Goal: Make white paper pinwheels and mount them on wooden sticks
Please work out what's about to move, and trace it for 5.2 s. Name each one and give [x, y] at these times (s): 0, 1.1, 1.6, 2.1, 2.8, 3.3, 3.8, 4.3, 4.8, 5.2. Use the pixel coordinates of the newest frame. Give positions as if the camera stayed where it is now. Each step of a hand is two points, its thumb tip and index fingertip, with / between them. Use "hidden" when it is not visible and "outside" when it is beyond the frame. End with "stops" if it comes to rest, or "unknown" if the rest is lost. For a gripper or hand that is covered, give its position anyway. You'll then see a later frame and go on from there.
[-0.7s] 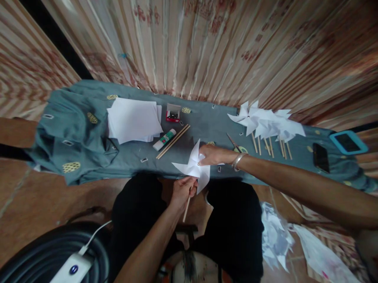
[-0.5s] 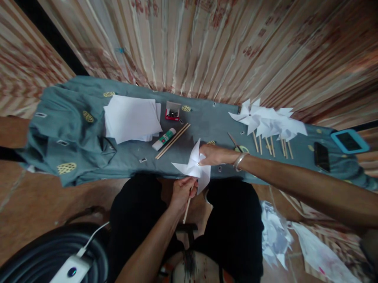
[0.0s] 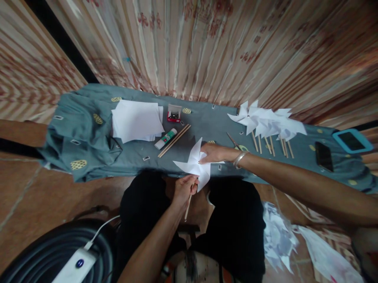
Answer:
right hand: [201, 163]/[198, 162] [185, 147]/[183, 137] [179, 150]/[179, 139] [177, 151]/[179, 140] [175, 151]/[179, 135] [175, 152]/[179, 135] [174, 154]/[179, 135] [173, 154]/[179, 136] [177, 151]/[179, 133] [184, 140]/[184, 127]

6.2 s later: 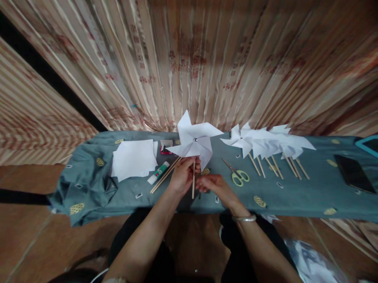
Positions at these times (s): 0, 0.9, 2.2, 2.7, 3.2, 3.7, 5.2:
white paper pinwheel on a wooden stick: [196, 141] [199, 139] [204, 142] [204, 134] [217, 144] [218, 144] [212, 142]
left hand: [200, 157]/[199, 157] [202, 164]/[199, 162] [205, 167]/[203, 163] [206, 166]/[203, 163] [212, 176]/[209, 172] [212, 176]/[208, 172] [211, 173]/[207, 169]
right hand: [200, 177]/[196, 186] [210, 163]/[209, 164] [215, 159]/[211, 163] [197, 178]/[200, 185] [249, 148]/[251, 145] [238, 152]/[240, 149] [213, 159]/[213, 164]

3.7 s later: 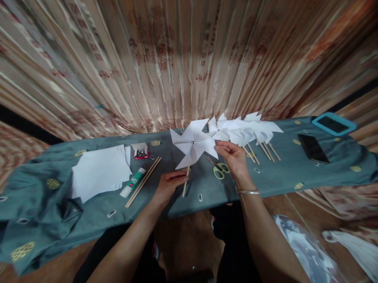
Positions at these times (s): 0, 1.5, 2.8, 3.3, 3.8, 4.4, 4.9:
white paper pinwheel on a wooden stick: [194, 142] [187, 140] stops
right hand: [214, 147]/[216, 144] [189, 159]/[191, 164] [206, 151]/[209, 148] [200, 154]/[202, 152] unknown

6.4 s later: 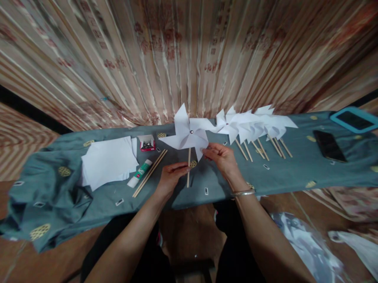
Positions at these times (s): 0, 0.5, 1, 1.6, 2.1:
right hand: [200, 151]/[203, 147] [193, 154]/[197, 153] [192, 158]/[192, 159] [222, 136]/[223, 134] [217, 137]/[218, 133]

